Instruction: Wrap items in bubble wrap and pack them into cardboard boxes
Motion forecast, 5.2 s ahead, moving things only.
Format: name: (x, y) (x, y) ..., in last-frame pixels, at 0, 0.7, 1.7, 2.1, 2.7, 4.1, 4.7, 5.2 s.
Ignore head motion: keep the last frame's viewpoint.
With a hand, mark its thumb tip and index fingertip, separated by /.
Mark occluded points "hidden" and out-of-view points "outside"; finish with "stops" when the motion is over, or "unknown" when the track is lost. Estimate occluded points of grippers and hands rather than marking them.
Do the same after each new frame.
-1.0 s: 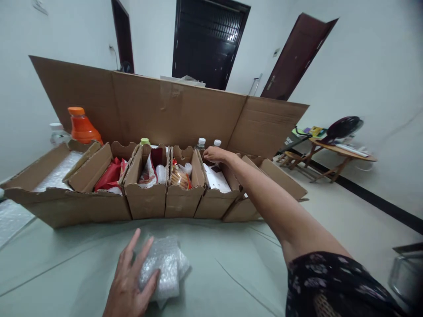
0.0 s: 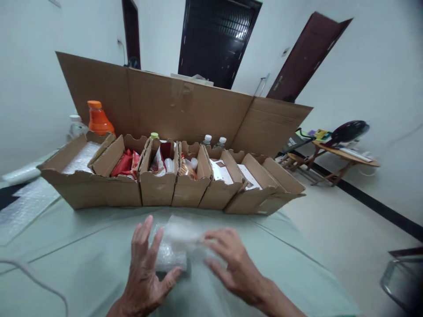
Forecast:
stack of bubble wrap pieces: (169, 258) (169, 258) (169, 258) (169, 258) (169, 258) outside outside outside
small bubble wrap piece: (183, 232) (190, 241) hidden hidden hidden hidden hidden hidden
small bubble wrap piece: (194, 164) (192, 160) (183, 223) (183, 223) (183, 223) hidden hidden hidden
left hand: (174, 257)/(167, 228) (175, 264)/(185, 243) (177, 269)/(188, 241) (182, 270)/(186, 238) (171, 260)/(184, 232) outside (23, 212)/outside (35, 224)/(20, 211)
right hand: (220, 250)/(207, 235) (186, 151)/(188, 147) (177, 161)/(172, 161) (171, 154)/(172, 156) (154, 154)/(156, 150) (27, 233)/(26, 215) (65, 247)/(58, 245) (112, 187)/(105, 188)

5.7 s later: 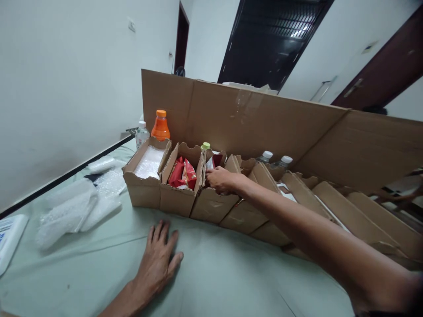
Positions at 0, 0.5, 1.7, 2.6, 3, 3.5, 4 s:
white bubble wrap sheet: (149, 162) (149, 162) (149, 162) (138, 121) (110, 181) stops
left hand: (178, 249)/(179, 233) (177, 248)/(178, 234) (183, 248)/(178, 232) (183, 247)/(178, 231) (183, 247)/(178, 232) (177, 240)/(180, 223) (176, 246)/(179, 232)
right hand: (202, 186)/(200, 180) (198, 171)/(193, 175) (107, 173)/(103, 172) (129, 122)/(132, 125) (91, 171)/(92, 163) (115, 218)/(118, 213) (153, 265)/(145, 259)

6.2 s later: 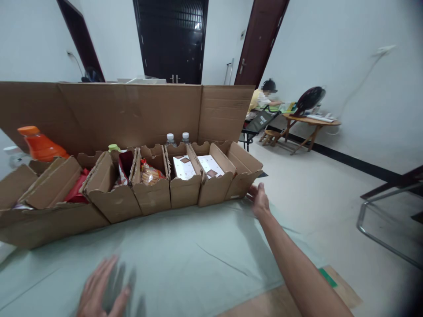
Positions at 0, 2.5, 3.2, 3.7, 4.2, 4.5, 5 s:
cardboard box with red snack packets: (243, 172) (218, 239) (225, 211) (225, 202) stops
left hand: (115, 280)/(113, 258) outside (202, 252)/(192, 220) (182, 279)/(177, 238) outside/(76, 303) outside/(86, 304) outside/(58, 302)
right hand: (261, 181)/(245, 185) (208, 179)/(203, 183) (269, 221)/(248, 215) (265, 246)/(257, 237) (85, 309)/(69, 310) outside outside

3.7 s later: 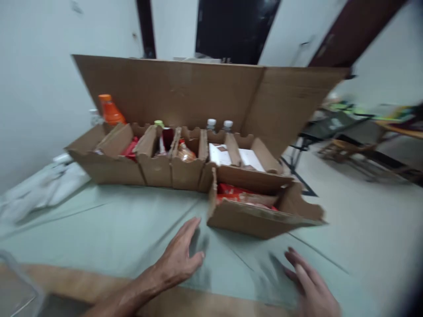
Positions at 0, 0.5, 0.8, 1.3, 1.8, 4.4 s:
bubble wrap strip: hidden hidden (38, 163) outside (137, 227) (32, 198)
left hand: (198, 251)/(200, 217) (113, 248)/(122, 230) (120, 249)/(126, 234) (115, 249)/(111, 224) (91, 236)/(101, 232) (27, 215)/(41, 204)
right hand: (299, 266)/(291, 253) (129, 235)/(120, 230) (51, 192)/(44, 195) (21, 160)/(14, 146) (168, 248)/(176, 236) (139, 210)/(149, 199)

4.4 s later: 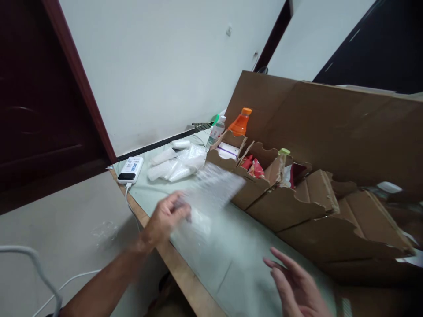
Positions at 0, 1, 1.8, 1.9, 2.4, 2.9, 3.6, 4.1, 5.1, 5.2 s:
bubble wrap strip: (206, 198) (158, 159) stops
long bubble wrap strip: hidden hidden (163, 168) (175, 180) (267, 282) outside outside outside outside outside
left hand: (190, 206)/(194, 198) (157, 171)/(158, 171) (147, 166)/(148, 166) (155, 175)/(157, 174) (203, 229)/(222, 241) (227, 269)/(223, 253) (224, 262)/(222, 234) outside/(258, 315) outside outside
right hand: (274, 268)/(273, 252) (245, 265)/(243, 255) (244, 269)/(240, 258) (248, 269)/(244, 256) (296, 293)/(275, 284) outside outside outside outside outside

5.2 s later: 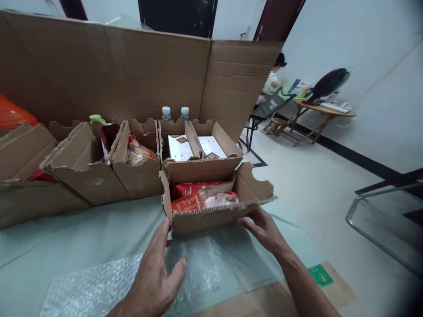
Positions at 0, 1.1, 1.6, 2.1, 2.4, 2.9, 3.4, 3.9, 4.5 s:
cardboard box with red snack packets: (211, 201) (216, 185) stops
long bubble wrap strip: (129, 282) (131, 294) outside outside (75, 309) (106, 274) (96, 279) (81, 305) (78, 302)
left hand: (178, 253)/(170, 216) (35, 311)/(40, 287) (37, 277)/(48, 262) outside outside/(87, 302) (98, 295)/(98, 257) outside outside/(91, 302) outside
right hand: (237, 216)/(236, 209) (210, 246)/(210, 232) outside/(201, 290) outside outside/(133, 312) outside/(120, 308) (133, 308)/(117, 307) outside (116, 311)/(103, 307)

